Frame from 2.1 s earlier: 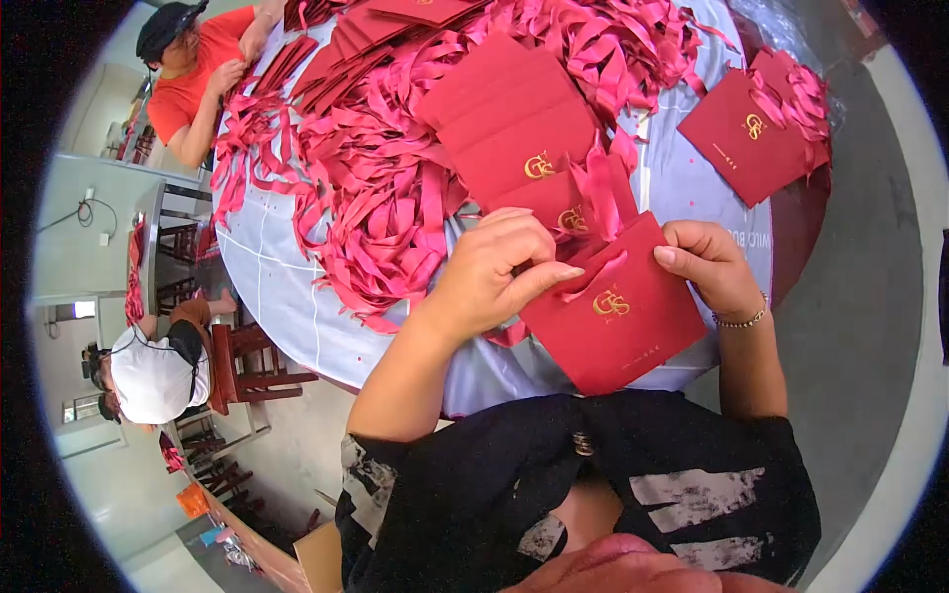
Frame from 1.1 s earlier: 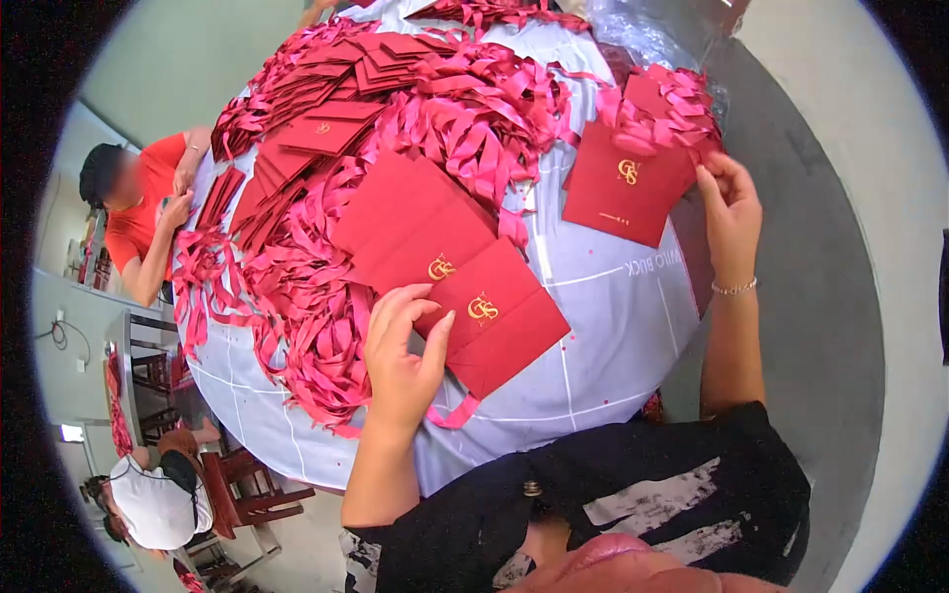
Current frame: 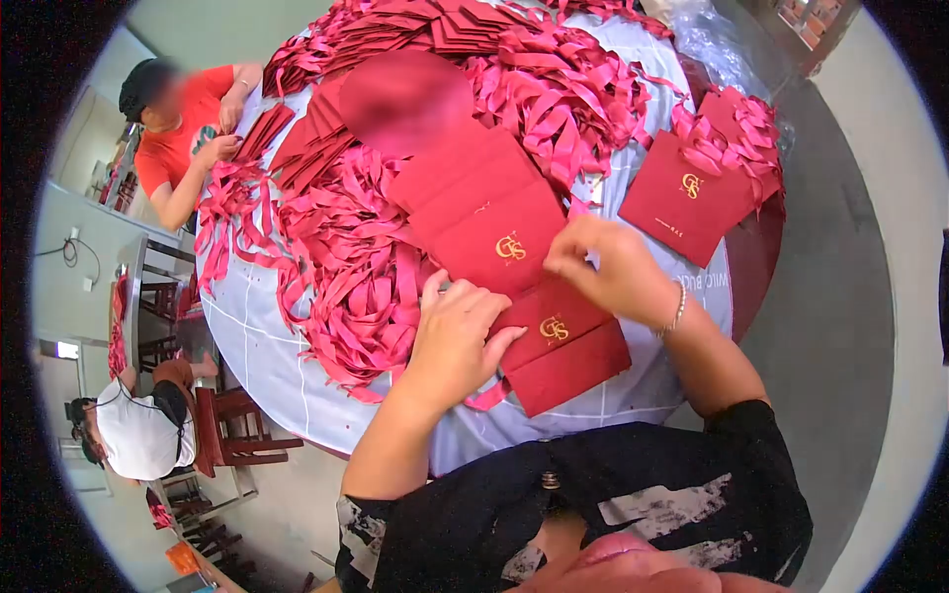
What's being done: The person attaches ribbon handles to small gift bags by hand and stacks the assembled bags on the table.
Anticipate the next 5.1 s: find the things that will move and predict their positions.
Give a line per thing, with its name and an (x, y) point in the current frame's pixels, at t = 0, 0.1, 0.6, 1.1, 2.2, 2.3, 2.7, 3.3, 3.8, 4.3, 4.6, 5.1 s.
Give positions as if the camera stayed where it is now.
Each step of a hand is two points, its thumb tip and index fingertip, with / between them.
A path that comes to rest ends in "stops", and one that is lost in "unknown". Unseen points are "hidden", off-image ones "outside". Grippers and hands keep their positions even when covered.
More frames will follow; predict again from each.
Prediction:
red gift bag with gold logo: (560, 338) (561, 339) (561, 332) (567, 330) (533, 326) (531, 326) (536, 327) (534, 331) (536, 327) (538, 327) (538, 329) (557, 342)
pink satin ribbon: hidden hidden (599, 191) (598, 189) (566, 220) (568, 222) (588, 252) (590, 258) (584, 252) (584, 249) (585, 258) (574, 314)
left hand: (517, 338)/(504, 308) (519, 335)/(504, 309) (525, 331)/(505, 313) (529, 333)/(506, 309) (484, 320)/(476, 290) (480, 318)/(473, 290) (484, 322)/(478, 294) (488, 319)/(481, 295) (491, 318)/(481, 294) (495, 317)/(487, 298) (494, 324)/(490, 308) (506, 343)/(511, 326)
right hand: (555, 268)/(561, 259) (582, 223)/(585, 219) (617, 203)/(616, 201) (612, 208)/(621, 211) (525, 286)/(525, 281) (524, 290)/(522, 285) (509, 301)/(511, 296) (507, 301)/(513, 299) (509, 313)/(510, 303) (519, 309)/(522, 302) (512, 311)/(516, 303) (514, 297)/(527, 295)

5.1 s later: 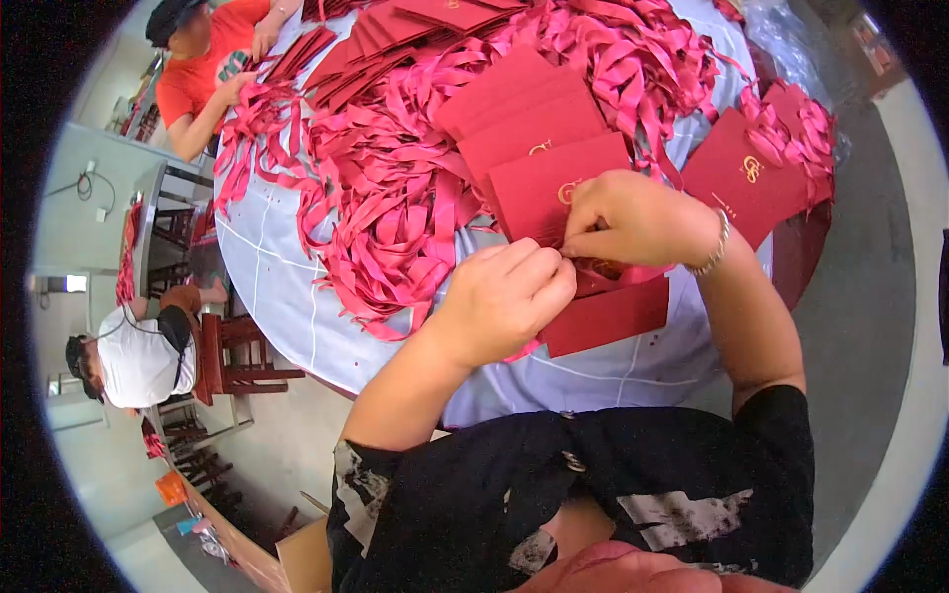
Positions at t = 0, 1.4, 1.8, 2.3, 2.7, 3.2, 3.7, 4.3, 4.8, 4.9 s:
red gift bag with gold logo: (601, 301) (568, 296) (571, 300) (574, 322) (578, 323) (577, 328) (578, 330) (569, 356) stops
pink satin ribbon: (630, 274) (567, 276) (616, 294) (632, 265) (628, 302) (575, 325) (576, 327) hidden hidden hidden
left hand: (552, 293)/(562, 276) (514, 232)/(491, 236) (522, 229)/(510, 216) (545, 288)/(544, 258) (543, 298)/(540, 282) (560, 291)/(548, 283) (570, 292)/(557, 282) (569, 303)/(561, 295) (577, 309)/(564, 298) (580, 311)/(566, 298)
right hand: (569, 244)/(580, 245) (614, 297)/(621, 280) (707, 318)/(697, 307) (722, 241)/(726, 219) (690, 242)/(674, 202) (607, 286)/(604, 276) (600, 283)/(608, 282) (596, 283)/(598, 283) (615, 289)/(618, 284) (615, 293)/(618, 289)

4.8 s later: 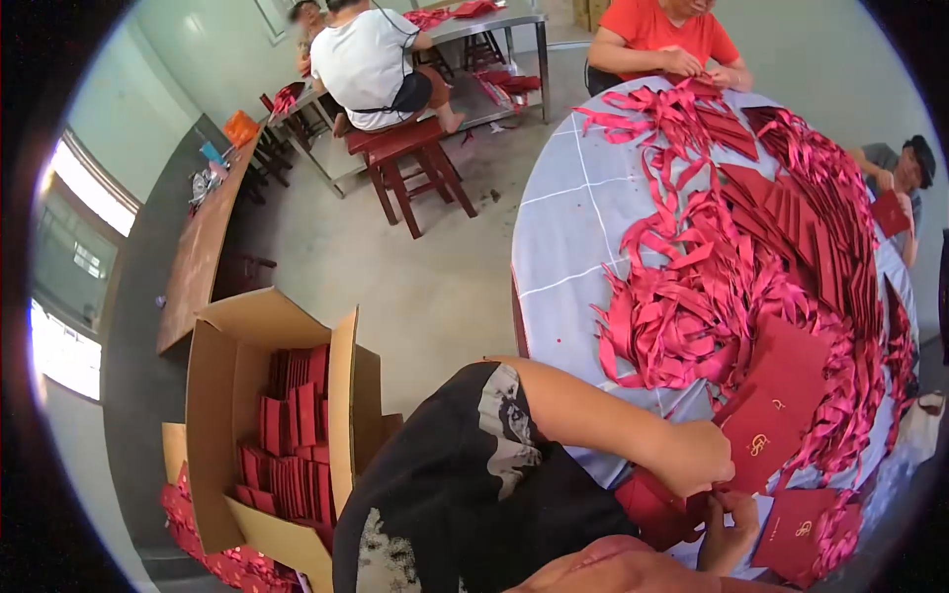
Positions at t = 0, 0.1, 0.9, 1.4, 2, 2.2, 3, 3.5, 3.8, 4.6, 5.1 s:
red gift bag with gold logo: (663, 504) (663, 503) (666, 492) (674, 484) (695, 466) (694, 464) (658, 473) (634, 478) (669, 475) (658, 491) (662, 491)
pink satin ribbon: hidden hidden (689, 489) (695, 464) (700, 458) (696, 455) hidden hidden hidden hidden hidden
left hand: (700, 491)/(701, 478) (701, 493)/(702, 479) (736, 486)/(764, 458) outside outside outside outside/(612, 582) outside (557, 586)/outside (738, 543)/(809, 574) (742, 533)/(784, 556)
right hand: (715, 503)/(722, 503) (715, 505)/(723, 505) (715, 492)/(727, 486) (712, 494)/(725, 491) (706, 482)/(717, 481) (708, 482)/(719, 481) (710, 483)/(721, 482) (710, 484)/(722, 490) (710, 483)/(720, 479) (713, 488)/(718, 485) (710, 470)/(713, 471)

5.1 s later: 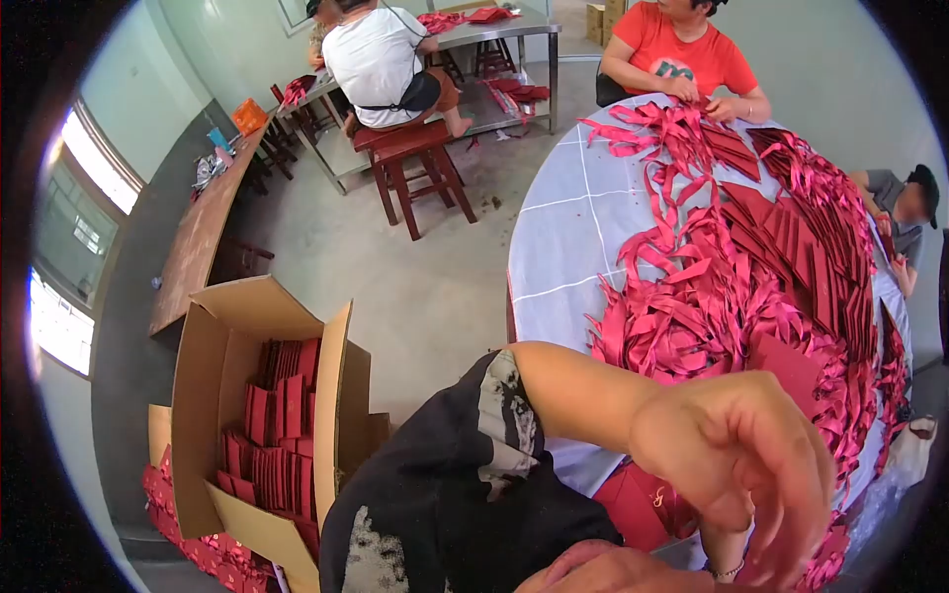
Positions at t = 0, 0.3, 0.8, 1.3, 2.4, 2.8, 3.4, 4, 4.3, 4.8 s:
red gift bag with gold logo: (647, 504) (646, 503) (636, 513) (635, 510) (634, 495) (640, 501) (641, 503) (643, 504) (645, 508) (664, 517)
left hand: (730, 541)/(773, 567) (717, 543)/(749, 578) (714, 565)/outside (689, 572)/(694, 571) (581, 589)/(640, 567) outside/(635, 557) outside/(640, 556) outside/(642, 557) outside/(649, 554) (661, 577)/(664, 565)
right hand: (696, 485)/(699, 487) (706, 494)/(706, 498) (701, 500)/(704, 499) (697, 503)/(704, 498) (689, 505)/(702, 500) (690, 505)/(705, 500) (691, 504)/(704, 501) (692, 504)/(705, 500) (694, 502)/(708, 498) (699, 503)/(708, 502)

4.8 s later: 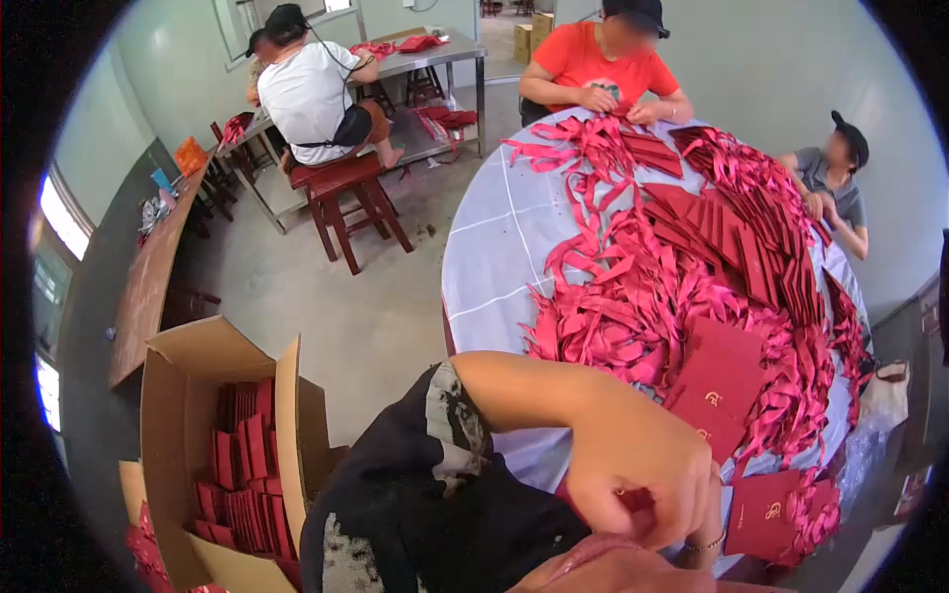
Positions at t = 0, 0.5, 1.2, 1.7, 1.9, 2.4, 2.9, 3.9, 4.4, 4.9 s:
red gift bag with gold logo: (630, 501) (643, 486) (659, 496) (661, 494) (661, 498) (655, 489) (653, 490) (682, 483) (667, 466) (658, 476)
pink satin ribbon: hidden (655, 488) (681, 504) (685, 501) (696, 484) (664, 499) (666, 496) (714, 444) (681, 422) (681, 409)
left hand: (625, 543)/(625, 532) (692, 433)/(704, 432) (650, 480)/(664, 479) (645, 486)/(662, 487) (652, 487)/(663, 485) (656, 475)/(667, 469) (661, 481)/(675, 471) (686, 444)/(693, 441) (664, 412)/(670, 413) (681, 392)/(693, 383)
right hand: (662, 481)/(671, 480) (668, 486)/(679, 487) (679, 488)/(682, 491) (682, 478)/(681, 482) (714, 462)/(705, 462) (690, 459)/(688, 457) (691, 456)/(690, 454) (706, 468)/(697, 442) (681, 472)/(704, 444) (723, 467)/(726, 462)

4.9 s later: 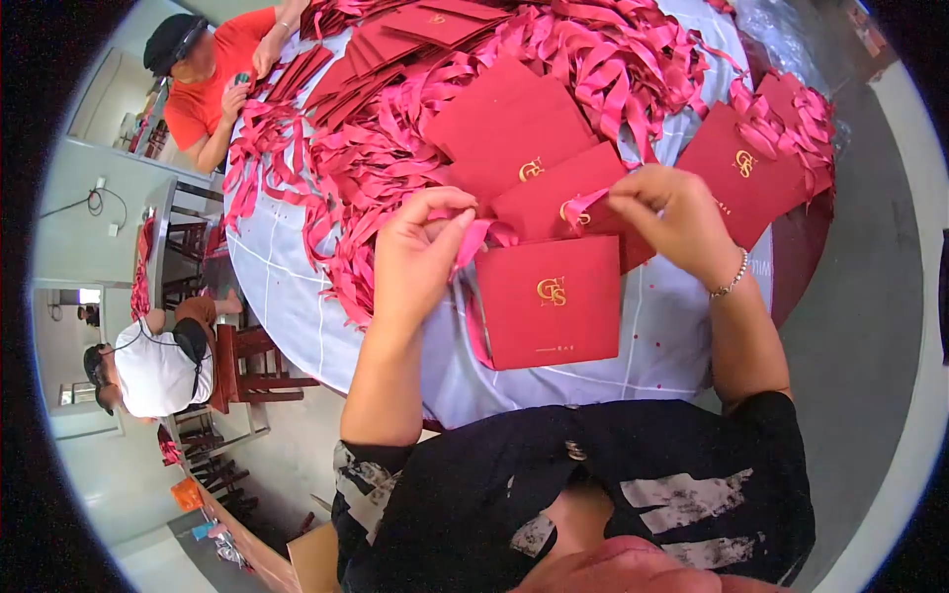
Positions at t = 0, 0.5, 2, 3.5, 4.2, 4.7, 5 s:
red gift bag with gold logo: (550, 301) (550, 301) (549, 306) (564, 287) (569, 288) (561, 284) (564, 301)
pink satin ribbon: (477, 237) (498, 197) (565, 216) (609, 209) (613, 206) (614, 203) (524, 237)
left hand: (467, 216)/(466, 195) (532, 283)/(528, 248) (519, 294)/(506, 262) (520, 279)/(512, 249) (527, 284)/(525, 255) (524, 278)/(523, 248) (534, 291)/(546, 269)
right hand: (618, 205)/(617, 195) (657, 192)/(656, 183) (588, 251)/(588, 248) (543, 263)/(548, 256) (547, 278)/(550, 270) (546, 275)/(549, 267) (565, 256)/(571, 248)

